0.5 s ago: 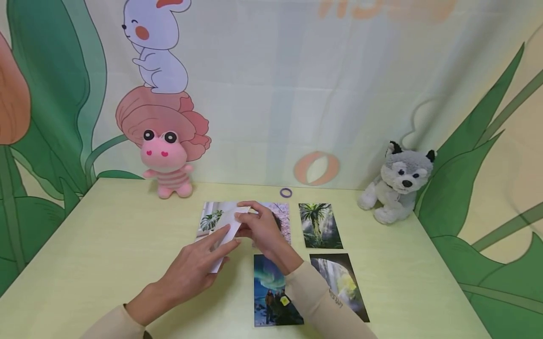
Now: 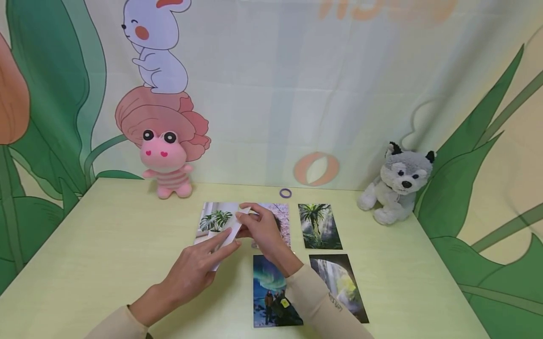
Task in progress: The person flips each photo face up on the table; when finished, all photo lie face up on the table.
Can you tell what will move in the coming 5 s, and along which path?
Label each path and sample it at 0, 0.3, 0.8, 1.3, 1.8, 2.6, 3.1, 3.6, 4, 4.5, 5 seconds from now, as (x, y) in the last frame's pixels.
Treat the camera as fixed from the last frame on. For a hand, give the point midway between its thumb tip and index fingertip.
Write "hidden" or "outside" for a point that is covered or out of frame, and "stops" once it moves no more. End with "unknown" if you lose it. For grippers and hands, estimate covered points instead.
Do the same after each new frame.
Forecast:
red parrot jungle photo: (227, 235) (229, 235) (218, 234) (216, 228) (217, 229) (217, 247) (218, 254) (216, 257) (214, 258) (213, 262) (205, 280)
left hand: (231, 246) (231, 242) (225, 227) (217, 215) (212, 211) (212, 201) (224, 220) (221, 224) (218, 222) (215, 223) (213, 240)
right hand: (239, 207) (240, 207) (241, 202) (242, 207) (240, 211) (236, 220) (233, 225) (233, 227) (232, 237) (231, 252) (228, 263)

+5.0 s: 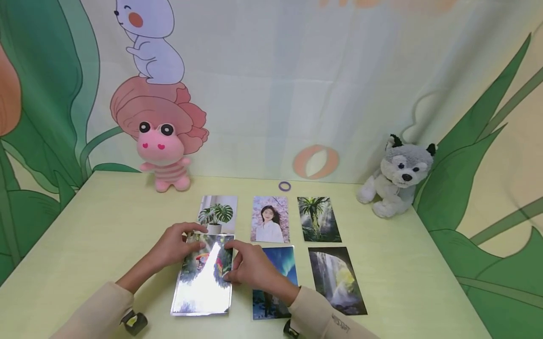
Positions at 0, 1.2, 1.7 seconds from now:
left hand: (212, 233) (210, 245) (209, 245)

